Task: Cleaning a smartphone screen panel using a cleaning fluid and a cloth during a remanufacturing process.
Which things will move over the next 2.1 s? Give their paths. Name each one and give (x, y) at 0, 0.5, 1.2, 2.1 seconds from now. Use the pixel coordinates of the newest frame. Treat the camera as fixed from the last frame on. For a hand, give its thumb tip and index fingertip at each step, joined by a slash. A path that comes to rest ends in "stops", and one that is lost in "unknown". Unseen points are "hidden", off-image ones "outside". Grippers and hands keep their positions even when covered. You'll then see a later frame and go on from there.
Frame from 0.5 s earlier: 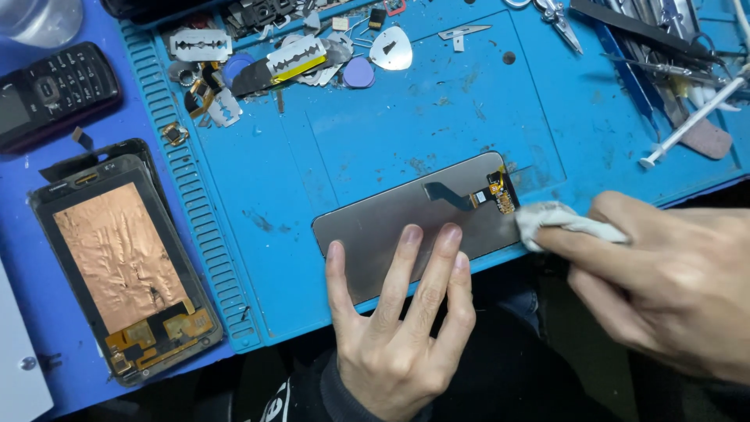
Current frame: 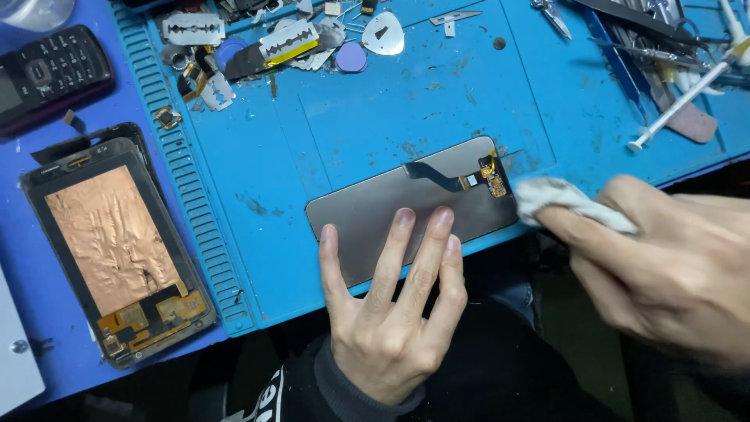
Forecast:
white cleaning cloth: (562, 199) (553, 215) (385, 290) (595, 208)
left hand: (444, 257)/(455, 247) (438, 289)/(433, 258) (349, 301)/(343, 251) (349, 294)/(335, 248)
right hand: (587, 249)/(537, 215) (594, 257)/(540, 219) (406, 311)/(381, 292) (623, 272)/(569, 231)

